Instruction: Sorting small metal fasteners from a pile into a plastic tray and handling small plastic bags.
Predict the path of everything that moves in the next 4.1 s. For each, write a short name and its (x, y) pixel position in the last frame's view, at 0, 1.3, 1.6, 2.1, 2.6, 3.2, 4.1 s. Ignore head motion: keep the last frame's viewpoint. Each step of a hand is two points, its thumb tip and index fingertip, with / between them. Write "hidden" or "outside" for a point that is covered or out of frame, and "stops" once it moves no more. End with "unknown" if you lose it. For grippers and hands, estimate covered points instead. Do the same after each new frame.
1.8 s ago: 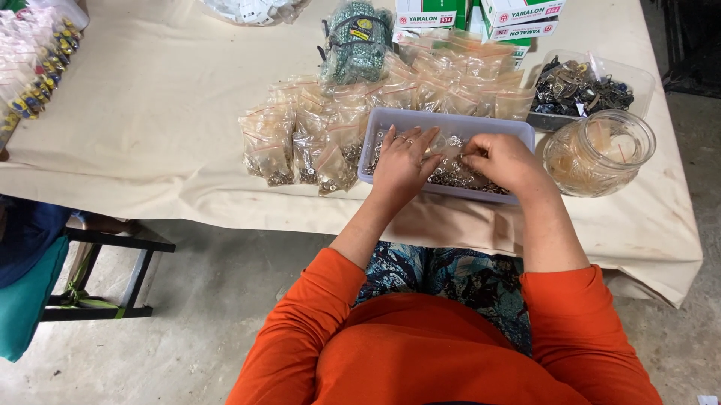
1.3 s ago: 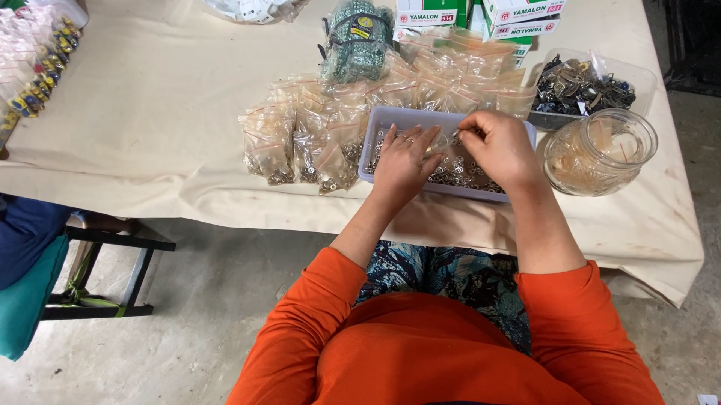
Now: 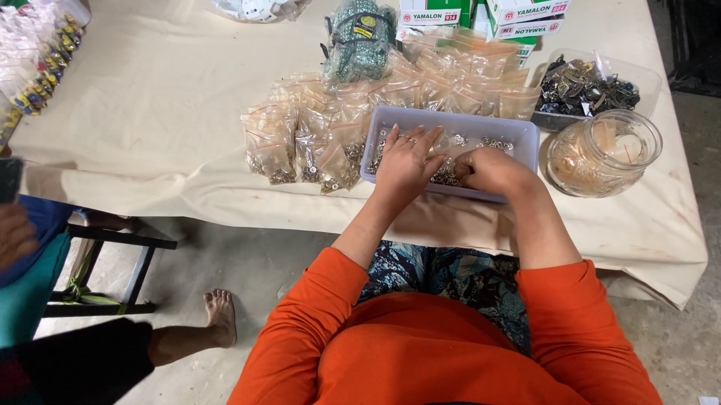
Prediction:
right hand: (465, 181)/(460, 183) (451, 148)/(447, 143) (453, 148)/(449, 145) (439, 183)/(435, 172) (467, 156)/(463, 150) (464, 133)/(459, 123) (453, 139)/(447, 127)

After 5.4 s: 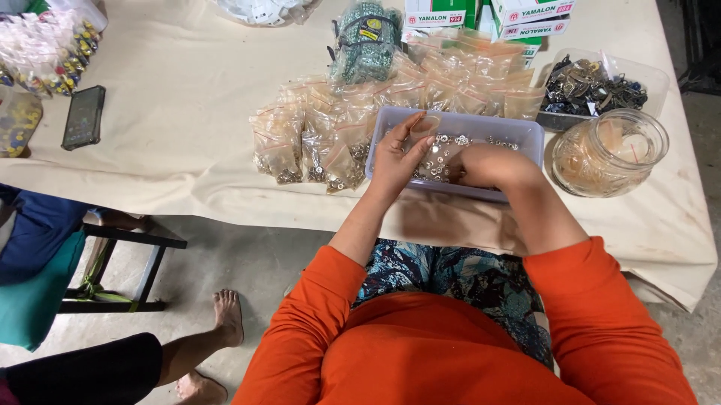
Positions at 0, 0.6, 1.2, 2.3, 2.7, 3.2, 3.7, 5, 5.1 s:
small clear plastic zip bag: (424, 129) (443, 144) stops
left hand: (436, 140)/(426, 113) (447, 158)/(442, 129) stops
right hand: (459, 181)/(457, 183) (484, 149)/(475, 138) (463, 133)/(448, 120) (474, 173)/(473, 171) (476, 146)/(473, 138) (455, 134)/(453, 126) (470, 139)/(467, 132) (475, 144)/(467, 141) (477, 138)/(469, 131)

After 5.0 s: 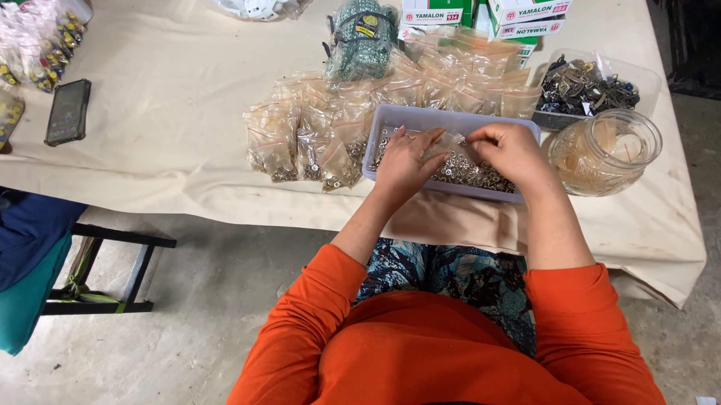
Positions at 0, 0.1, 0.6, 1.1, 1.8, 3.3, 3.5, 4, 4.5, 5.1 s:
right hand: (476, 143)/(468, 140) (479, 137)/(471, 130) (459, 137)/(451, 129) (467, 158)/(465, 149) (469, 170)/(468, 167) (472, 146)/(469, 139) (468, 182)/(470, 163) (474, 170)/(469, 168) (475, 131)/(468, 123) (463, 131)/(453, 127)

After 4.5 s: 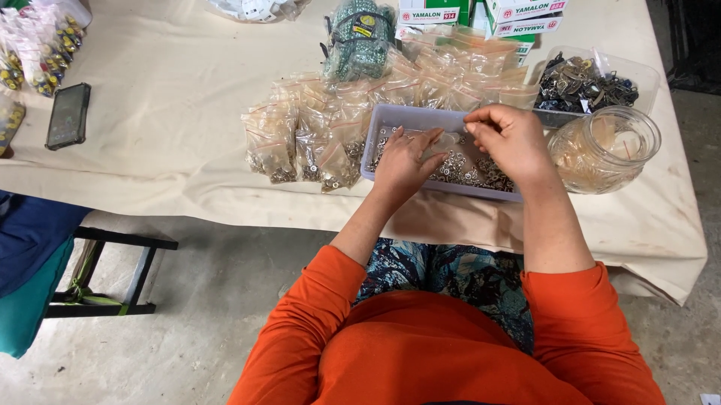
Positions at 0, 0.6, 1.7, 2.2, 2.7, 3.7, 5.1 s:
right hand: (473, 129)/(466, 121) (461, 129)/(451, 126) (473, 142)/(469, 134) (460, 131)/(452, 124) (449, 135)/(442, 129) (469, 152)/(470, 150) (476, 145)/(473, 136)

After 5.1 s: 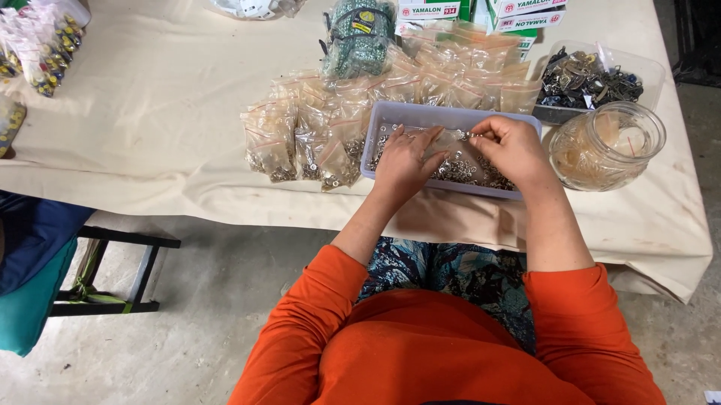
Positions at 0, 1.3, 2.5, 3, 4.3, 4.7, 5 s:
right hand: (477, 143)/(474, 134) (477, 153)/(471, 142) (491, 165)/(498, 160) (475, 157)/(467, 150) (458, 134)/(451, 120) (459, 135)/(447, 130) (454, 131)/(448, 124)

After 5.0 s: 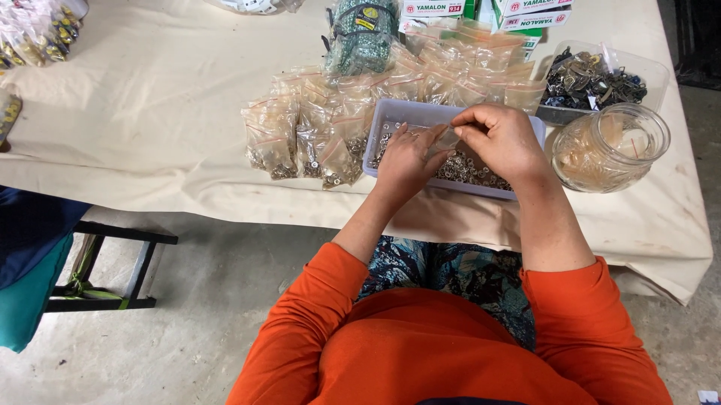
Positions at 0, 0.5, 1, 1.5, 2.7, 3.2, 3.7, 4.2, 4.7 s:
right hand: (459, 130)/(453, 123) (467, 153)/(463, 149) (472, 156)/(467, 152) (482, 140)/(477, 133) (468, 131)/(465, 123) (466, 172)/(462, 171) (472, 139)/(471, 131) (468, 146)/(466, 137) (477, 176)/(469, 179)

